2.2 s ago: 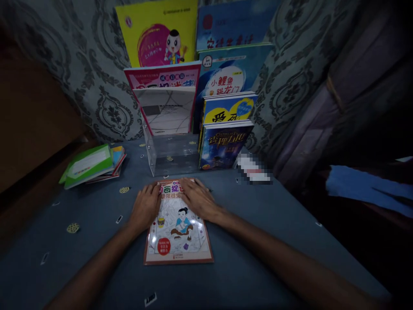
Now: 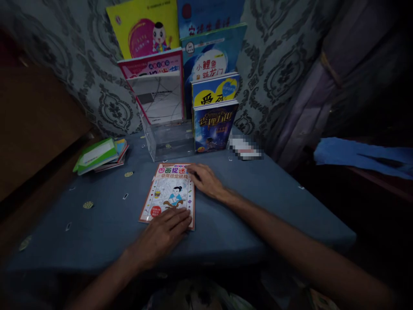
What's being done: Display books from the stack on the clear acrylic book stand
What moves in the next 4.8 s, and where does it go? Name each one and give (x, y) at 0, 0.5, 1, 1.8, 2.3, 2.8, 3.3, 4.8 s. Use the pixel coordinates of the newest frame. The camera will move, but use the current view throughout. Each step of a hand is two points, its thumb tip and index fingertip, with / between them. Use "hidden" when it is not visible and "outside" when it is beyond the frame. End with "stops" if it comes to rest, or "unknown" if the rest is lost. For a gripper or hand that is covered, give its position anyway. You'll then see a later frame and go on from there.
orange-bordered picture book: (170, 195) (169, 194) (166, 197) (169, 189) (170, 189) (166, 197) (162, 197) (163, 200)
left hand: (183, 231)/(193, 221) (152, 218)/(157, 210) (174, 189)/(168, 190) (193, 188)/(191, 188) (195, 191)/(190, 189) (152, 195)/(153, 188) (150, 235)/(154, 214) (154, 177)/(154, 179)
right hand: (190, 175)/(184, 169) (189, 178)/(186, 173) (199, 173)/(195, 170) (204, 166)/(201, 172) (203, 167)/(198, 173) (198, 182)/(195, 184) (188, 176)/(184, 178) (175, 220)/(176, 195)

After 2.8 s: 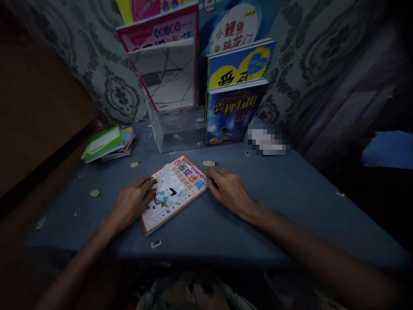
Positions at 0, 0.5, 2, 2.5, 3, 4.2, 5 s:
orange-bordered picture book: (171, 191) (166, 191) (168, 194) (169, 189) (167, 160) (146, 12) (163, 66)
left hand: (156, 189)/(158, 181) (153, 231)/(157, 209) (159, 169)/(159, 171) (152, 162)/(153, 166) (137, 153)/(144, 150) unknown
right hand: (207, 177)/(204, 179) (197, 171)/(192, 171) (180, 216)/(182, 190) (191, 186)/(188, 169) (194, 163)/(197, 136) (187, 23)/(180, 6) (185, 55)/(183, 33)

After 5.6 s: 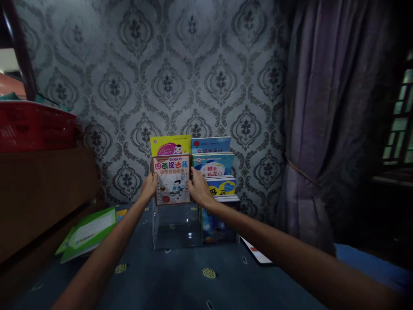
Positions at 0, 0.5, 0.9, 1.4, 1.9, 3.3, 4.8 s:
right hand: (190, 180)/(187, 167) (191, 157)/(187, 153) (189, 157)/(186, 157) (190, 158)/(186, 158) (190, 158)/(186, 158) outside outside

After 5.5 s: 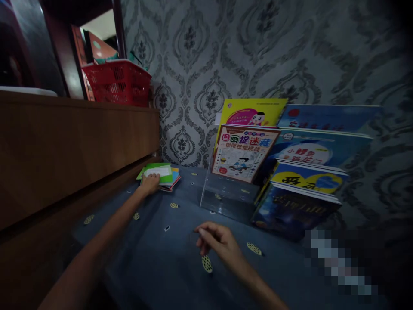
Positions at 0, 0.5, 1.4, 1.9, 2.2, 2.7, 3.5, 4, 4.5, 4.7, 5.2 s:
green picture book: (157, 173) (157, 175) (199, 257) (221, 265) (221, 263) (221, 264) (221, 264) (221, 264) (220, 267) stops
left hand: (162, 187)/(161, 176) (155, 186)/(158, 183) (177, 293)/(197, 278) outside/(220, 290) outside/(220, 292) (205, 232)/(208, 224) (213, 287)/(226, 282) outside outside outside/(224, 300) (190, 263)/(198, 248)
right hand: (198, 226)/(195, 232) (196, 233)/(192, 238) (203, 238)/(198, 235) (195, 244)/(194, 224) (228, 245)/(226, 228) (235, 248)/(230, 231) (238, 247)/(230, 232) (240, 247)/(232, 230) (238, 252)/(229, 237) (228, 273)/(219, 255) outside/(228, 304)

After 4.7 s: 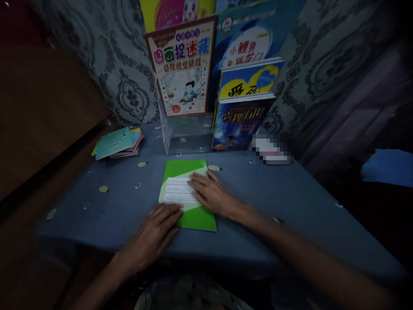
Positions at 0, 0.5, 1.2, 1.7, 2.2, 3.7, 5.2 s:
green picture book: (187, 192) (185, 194) (190, 213) (190, 189) stops
left hand: (176, 228)/(187, 212) (162, 201)/(167, 188) (164, 231)/(168, 205) (172, 198)/(175, 187) (179, 169)/(182, 162) (206, 197)/(216, 190) (189, 170)/(192, 162)
right hand: (193, 193)/(186, 184) (204, 243)/(192, 212) (223, 261)/(200, 241) (215, 227)/(202, 207) (180, 178)/(179, 164) (212, 163)/(203, 151) (206, 167)/(200, 163)

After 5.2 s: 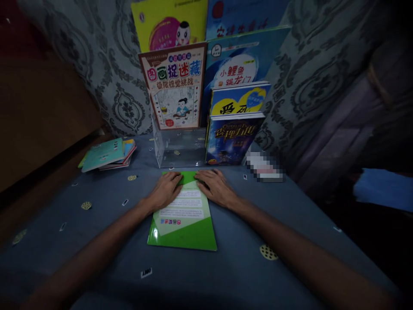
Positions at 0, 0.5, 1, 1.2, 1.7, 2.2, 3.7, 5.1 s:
green picture book: (183, 208) (183, 208) (183, 208) (183, 208) (183, 208) (183, 207) (177, 249) (190, 206)
left hand: (181, 184)/(185, 176) (180, 184)/(183, 176) (179, 185)/(183, 179) (179, 185)/(182, 179) (178, 185)/(183, 177) (165, 188)/(171, 180) (149, 228)/(164, 217) (173, 183)/(177, 177)
right hand: (199, 182)/(192, 177) (203, 198)/(197, 192) (159, 266)/(148, 255) (166, 264)/(154, 254) (210, 248)/(193, 242) (205, 226)/(196, 209) (228, 291)/(205, 271) (184, 189)/(177, 185)

